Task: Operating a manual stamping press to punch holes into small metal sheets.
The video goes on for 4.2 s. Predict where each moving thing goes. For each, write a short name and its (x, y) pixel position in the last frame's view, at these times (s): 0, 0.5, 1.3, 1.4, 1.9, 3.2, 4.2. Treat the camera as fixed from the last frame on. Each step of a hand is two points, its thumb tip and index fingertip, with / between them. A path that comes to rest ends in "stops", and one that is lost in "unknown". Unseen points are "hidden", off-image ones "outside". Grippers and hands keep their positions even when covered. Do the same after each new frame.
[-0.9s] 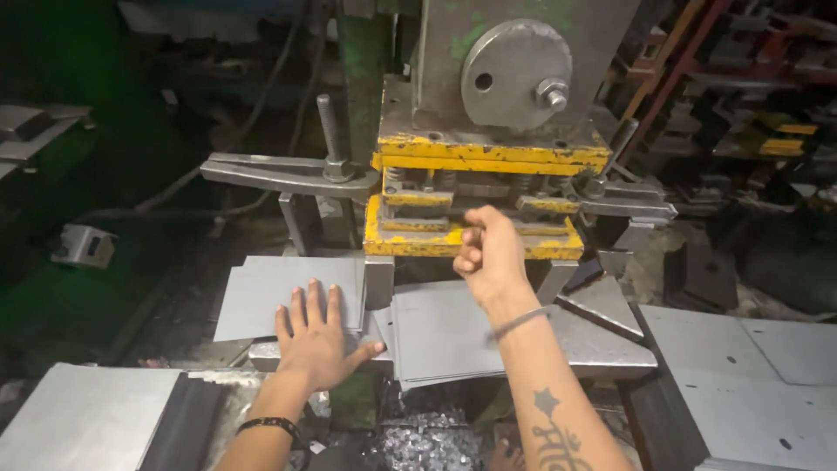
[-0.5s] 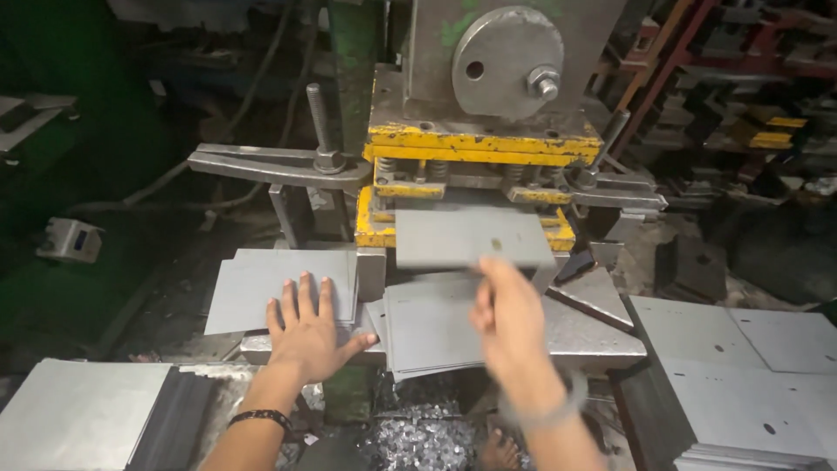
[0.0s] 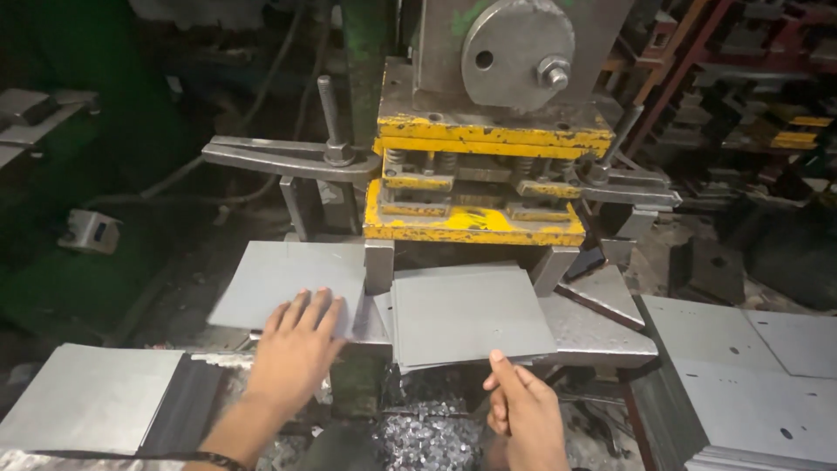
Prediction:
grey metal sheet: (289, 284) (358, 322) (480, 252) (492, 240) (487, 218) (483, 208) (482, 211)
left hand: (342, 336)/(333, 294) (313, 221)/(325, 229) (394, 256)/(402, 254) (419, 273)/(417, 265) (416, 234)/(422, 230) (430, 369)/(433, 329) (387, 345)/(341, 276)
right hand: (497, 359)/(494, 389) (455, 372)/(447, 398) (475, 334)/(469, 308) (505, 294)/(490, 292) (505, 232)/(495, 244) (473, 205)/(471, 213) (483, 204)/(475, 206)

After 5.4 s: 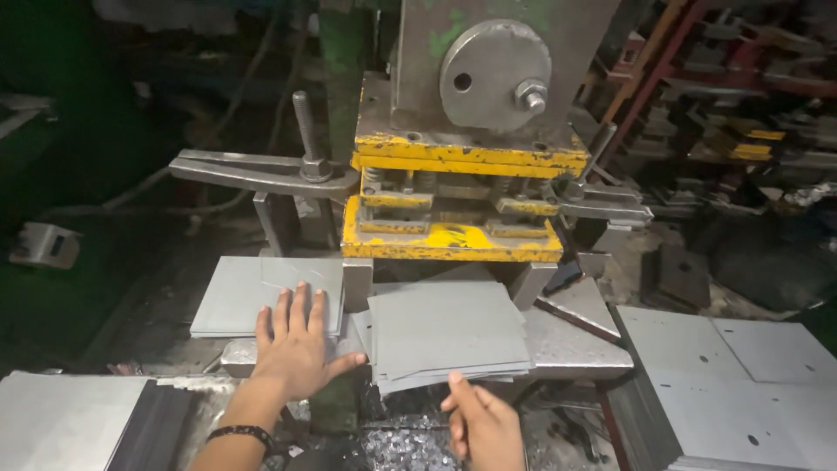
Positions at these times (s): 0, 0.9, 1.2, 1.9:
grey metal sheet: (447, 330) (459, 326) (457, 330) (468, 347)
stack of grey metal sheets: (447, 340) (456, 333) (460, 334) (478, 344)
left hand: (363, 357)/(315, 289) (435, 312)/(435, 286) (451, 282)/(424, 286) (452, 299)/(419, 319)
right hand: (457, 375)/(452, 408) (463, 377)/(448, 385) (473, 369)/(450, 379) (480, 351)/(461, 344)

